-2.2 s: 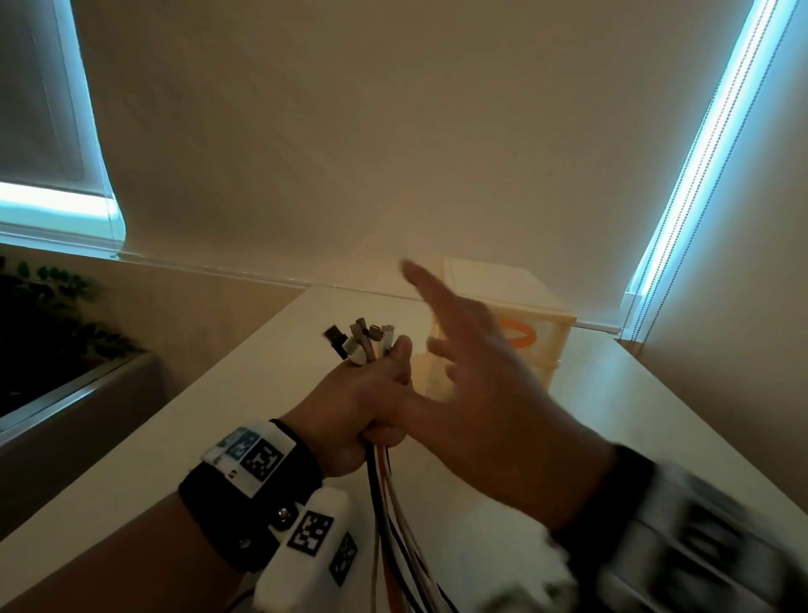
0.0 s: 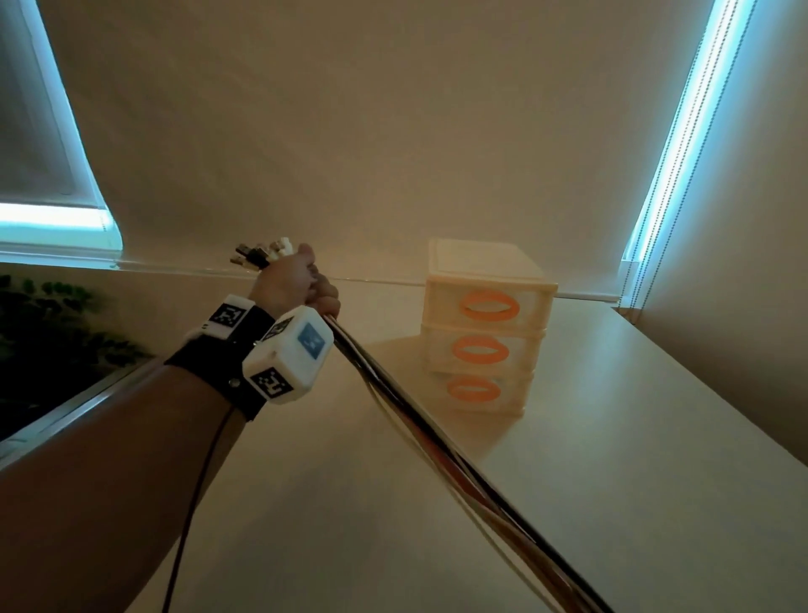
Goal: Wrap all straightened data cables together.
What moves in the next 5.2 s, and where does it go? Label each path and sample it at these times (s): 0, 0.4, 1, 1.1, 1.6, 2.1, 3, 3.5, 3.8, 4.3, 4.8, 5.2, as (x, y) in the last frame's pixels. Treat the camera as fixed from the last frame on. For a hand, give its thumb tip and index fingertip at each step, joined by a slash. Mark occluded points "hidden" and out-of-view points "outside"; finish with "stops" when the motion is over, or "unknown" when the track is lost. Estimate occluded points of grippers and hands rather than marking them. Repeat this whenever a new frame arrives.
bundle of multicolored data cables: hidden hidden hidden hidden (492, 395) (552, 488) (574, 347) (445, 364) (425, 423) (464, 420) (484, 464) (473, 435)

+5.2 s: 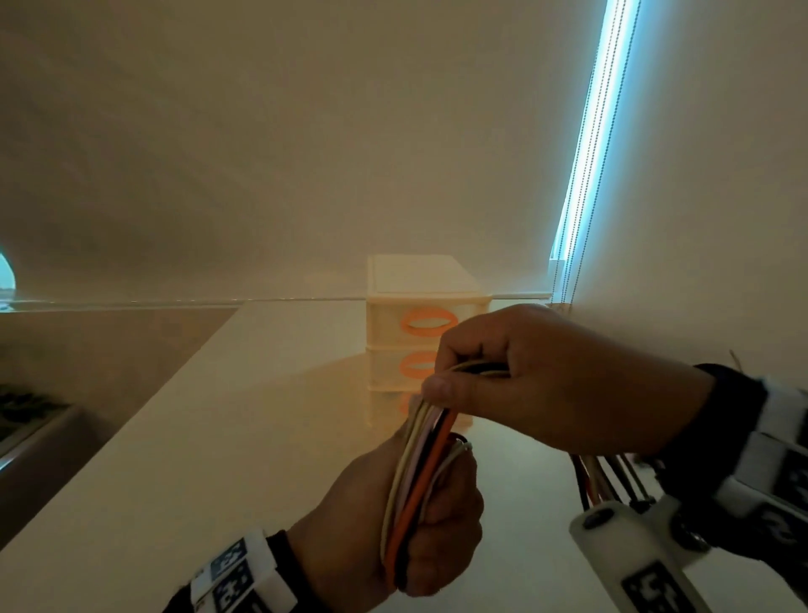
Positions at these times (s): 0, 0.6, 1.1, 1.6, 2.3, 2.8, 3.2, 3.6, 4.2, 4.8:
bundle of multicolored data cables: (419, 468) (396, 499) (410, 501) (428, 501) (411, 482) (379, 459) (341, 405) (359, 360) (406, 457) (417, 434)
left hand: (433, 404)/(431, 500) (423, 392)/(414, 467) (447, 405)/(470, 476) (465, 402)/(477, 467) (409, 334)/(410, 415) (388, 321)/(404, 391) (291, 278)/(307, 336) (417, 339)/(397, 383) (415, 384)/(431, 484) (469, 490)/(459, 515)
right hand: (423, 382)/(452, 402) (403, 346)/(409, 405) (402, 354)/(421, 416) (394, 357)/(431, 409) (410, 334)/(393, 375) (402, 336)/(387, 372) (372, 465)/(368, 514) (368, 509)/(365, 529) (432, 389)/(458, 381) (380, 319)/(425, 345)

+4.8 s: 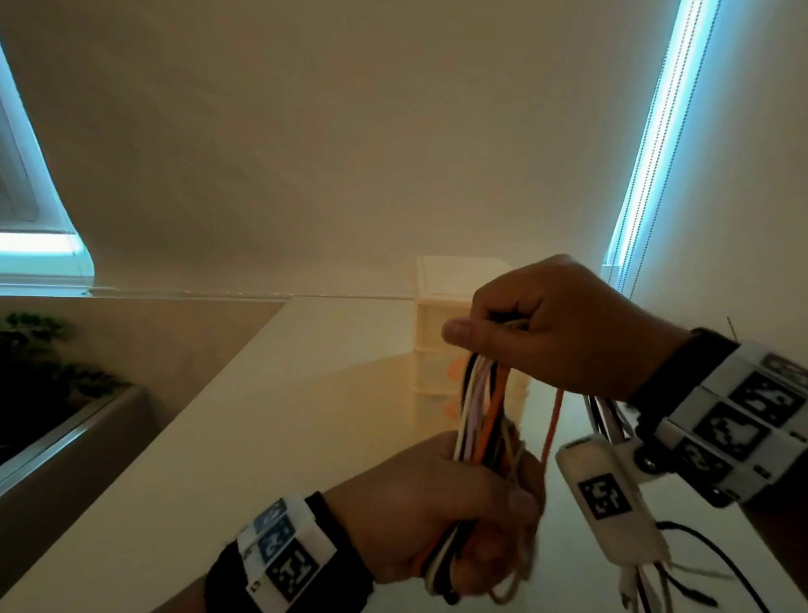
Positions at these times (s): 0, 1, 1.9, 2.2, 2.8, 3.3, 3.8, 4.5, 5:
bundle of multicolored data cables: (480, 442) (480, 433) (458, 469) (439, 476) (405, 424) (374, 373) (436, 368) (446, 408) (475, 426)
left hand: (536, 506)/(524, 531) (542, 474)/(551, 486) (479, 398)/(438, 471) (450, 351)/(437, 472) (393, 309)/(483, 298) (386, 285)/(414, 256) (507, 391)/(535, 340) (529, 468)/(519, 433) (528, 510)/(512, 473)
right hand: (445, 322)/(487, 351) (439, 317)/(516, 327) (443, 359)/(451, 386) (455, 351)/(478, 389) (440, 369)/(412, 396) (425, 424)/(408, 464) (446, 483)/(449, 541) (470, 522)/(467, 520) (508, 515)/(471, 520)

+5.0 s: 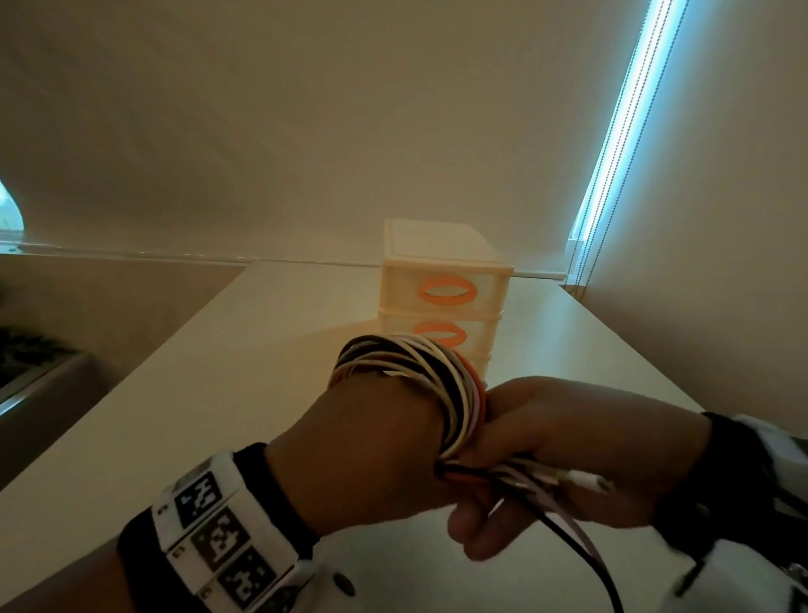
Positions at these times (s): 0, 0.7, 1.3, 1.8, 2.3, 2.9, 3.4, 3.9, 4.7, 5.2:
bundle of multicolored data cables: (436, 386) (352, 381) (370, 472) (394, 466) (425, 440) (416, 404) (382, 390) (386, 396) (389, 386) (383, 384)
left hand: (484, 465)/(471, 431) (408, 365)/(386, 386) (432, 437)/(427, 450) (411, 336)/(482, 462) (483, 392)/(480, 425) (431, 304)/(429, 348) (399, 301)/(379, 340) (403, 312)/(372, 347) (389, 300)/(410, 329) (395, 289)/(394, 348)
right hand: (464, 469)/(428, 475) (526, 337)/(527, 264) (385, 332)/(379, 370) (362, 331)/(392, 371) (402, 303)/(416, 345) (439, 311)/(400, 308) (499, 381)/(477, 399) (491, 440)/(464, 417) (452, 394)/(455, 391) (439, 440)/(407, 409)

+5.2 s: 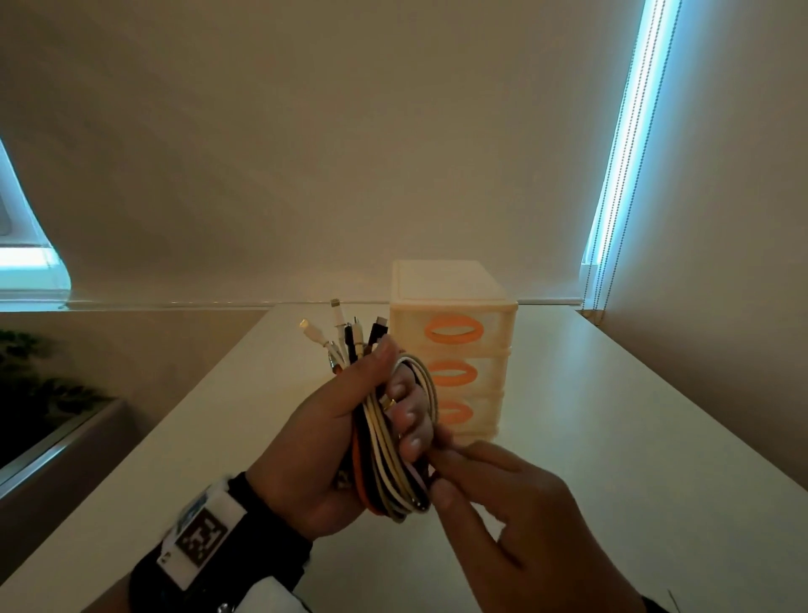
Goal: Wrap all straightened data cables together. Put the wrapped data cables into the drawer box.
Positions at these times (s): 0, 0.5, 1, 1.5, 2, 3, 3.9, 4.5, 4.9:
bundle of multicolored data cables: (385, 432) (415, 539) (441, 526) (451, 507) (449, 508) (454, 492) (356, 488) (344, 451) (336, 467)
translucent plastic drawer with orange handle: (454, 413) (454, 413) (454, 413) (454, 413) (454, 413) (454, 413) (447, 406) (457, 451) (454, 474)
left hand: (392, 340)/(394, 396) (466, 429)/(454, 500) (472, 454)/(484, 471) (470, 466)/(467, 473) (462, 461)/(462, 466) (456, 438)/(450, 452) (356, 443)/(334, 431) (344, 409)/(325, 398) (339, 420)/(319, 409)
right hand: (442, 487)/(410, 456) (418, 401)/(385, 428) (409, 367)/(429, 411) (427, 371)/(438, 410) (449, 409)/(433, 412) (435, 415)/(428, 426) (454, 395)/(439, 410) (471, 473)/(459, 492) (474, 533)/(467, 560)

